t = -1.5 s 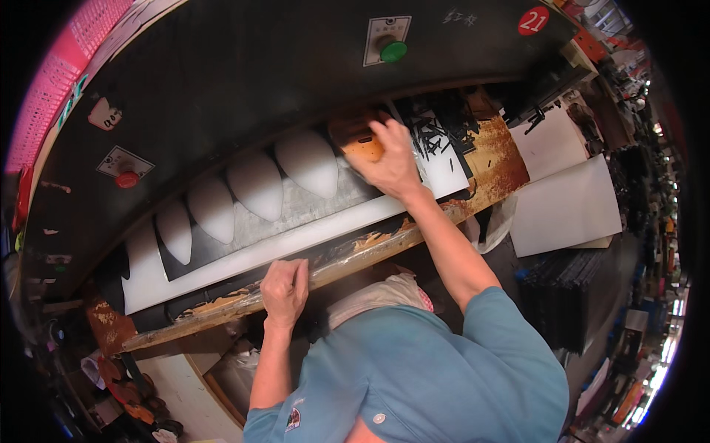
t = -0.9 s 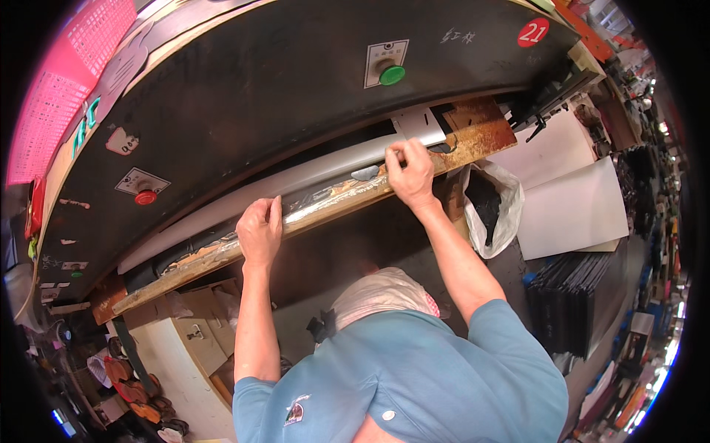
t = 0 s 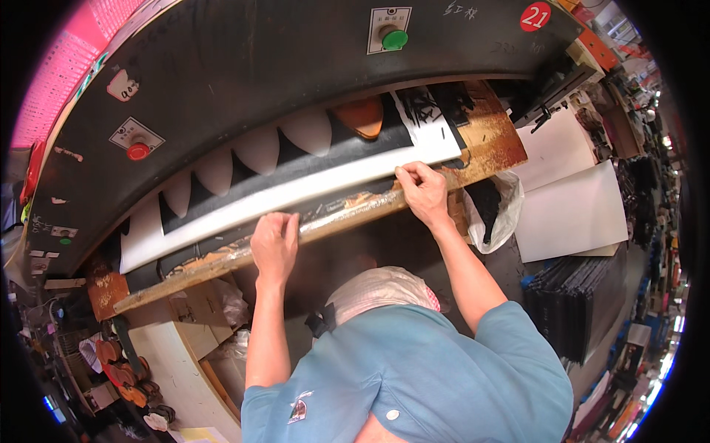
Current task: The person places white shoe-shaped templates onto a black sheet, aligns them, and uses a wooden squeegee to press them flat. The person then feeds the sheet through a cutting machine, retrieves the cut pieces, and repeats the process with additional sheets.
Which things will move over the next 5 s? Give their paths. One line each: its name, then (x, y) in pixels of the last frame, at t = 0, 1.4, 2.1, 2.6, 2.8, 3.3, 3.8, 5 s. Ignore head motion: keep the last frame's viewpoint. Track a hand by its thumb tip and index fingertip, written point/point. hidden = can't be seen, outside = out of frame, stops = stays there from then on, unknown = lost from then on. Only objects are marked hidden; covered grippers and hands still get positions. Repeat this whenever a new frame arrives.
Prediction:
orange shoe-shaped cutting die: (359, 114) (482, 48) (452, 50) (428, 64) (413, 84) (382, 97) (377, 84) (376, 101)
large black sheet: (283, 166) (281, 129) stops
white cutting board: (272, 199) (255, 171) stops
worn wooden sliding press table: (316, 225) (192, 265) stops
black slotted sole cutout: hidden (484, 53) (451, 45) (430, 62) (390, 90) hidden hidden (223, 133)
left hand: (294, 218)/(288, 223) (334, 115)/(329, 94) (333, 113)/(328, 95) (335, 113)/(332, 95) (334, 112)/(330, 95) (333, 109)/(332, 94) (335, 110)/(331, 95) (211, 178)/(216, 166)
right hand: (400, 169)/(402, 173) (522, 63)/(482, 43) (488, 49)/(448, 40) (460, 64)/(426, 65) (401, 80)/(415, 80) (411, 83)/(410, 80) (365, 117)/(383, 80) (355, 110)/(362, 84)

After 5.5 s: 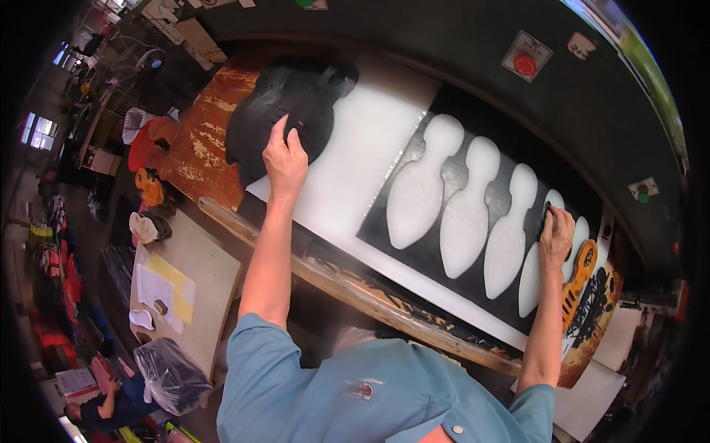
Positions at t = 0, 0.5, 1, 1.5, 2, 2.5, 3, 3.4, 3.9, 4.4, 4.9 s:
orange shoe-shaped cutting die: (578, 282) (578, 282) (578, 282) (576, 281) (596, 287) (554, 262) (550, 277) (549, 286) (551, 287) (531, 259) (456, 178)
large black sheet: (494, 210) (494, 210) (494, 210) (489, 203) (480, 244) (468, 226) (491, 239) stops
black slotted sole cutout: (294, 105) (275, 106) (269, 110) stops
small black oval scrap: (549, 207) (558, 219) hidden hidden hidden hidden hidden hidden hidden hidden hidden
left hand: (297, 132)/(289, 115) (315, 118)/(313, 104) (411, 179)/(395, 140) (504, 293)/(512, 278) (472, 356)/(474, 350) (446, 354)/(459, 350) (445, 347)/(448, 340) (422, 219)/(411, 183) (414, 220)/(415, 184) (410, 214)/(421, 182) (389, 224)/(408, 190)
right hand: (549, 215)/(552, 209) (550, 218)/(558, 212) (598, 271)/(608, 268) (555, 293)/(578, 272) (578, 297)/(588, 279) (536, 283)/(555, 251) (528, 303)/(551, 273) (521, 318)/(552, 285) (518, 328)/(545, 297) (494, 307)/(529, 264) (417, 222)/(447, 187)

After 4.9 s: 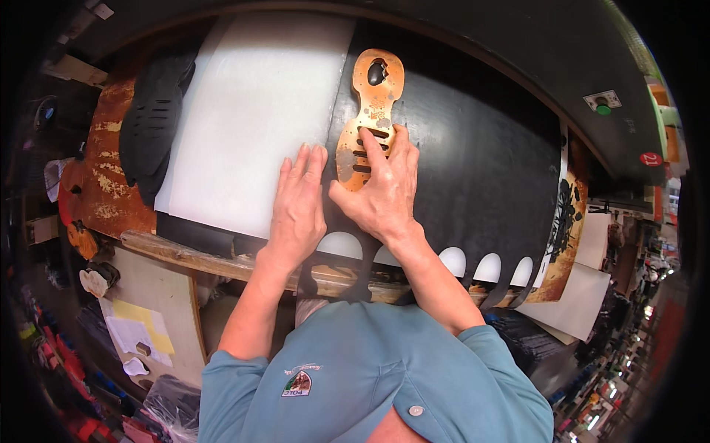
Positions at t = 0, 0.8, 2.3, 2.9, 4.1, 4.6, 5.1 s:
orange shoe-shaped cutting die: (371, 122) (363, 146) hidden (372, 181) (398, 299) (400, 298) (412, 280)
large black sheet: (444, 166) (450, 181) (444, 206) (432, 225) (440, 302) stops
white cutting board: (322, 133) (318, 160) (342, 171) (312, 177) (312, 235) stops
worn wooden sliding press table: (316, 277) (320, 271) (327, 236) (298, 261) (324, 352) stops
black slotted sole cutout: (156, 115) (149, 131) hidden (118, 241) (145, 274) hidden hidden
black slotted sole cutout: hidden hidden hidden hidden (384, 294) (145, 249) (153, 279)
left hand: (312, 190)/(321, 148) (364, 275)/(366, 265) (382, 218)/(377, 213) (390, 261)/(385, 255) (367, 307)/(370, 285) (151, 268)/(141, 258) (336, 287)/(319, 262)
right hand: (341, 180)/(366, 132) (360, 228)/(394, 171) (493, 234)/(493, 238) (473, 207)/(480, 188) (411, 315)/(411, 240) (423, 314)/(413, 240) (397, 301)/(417, 263)

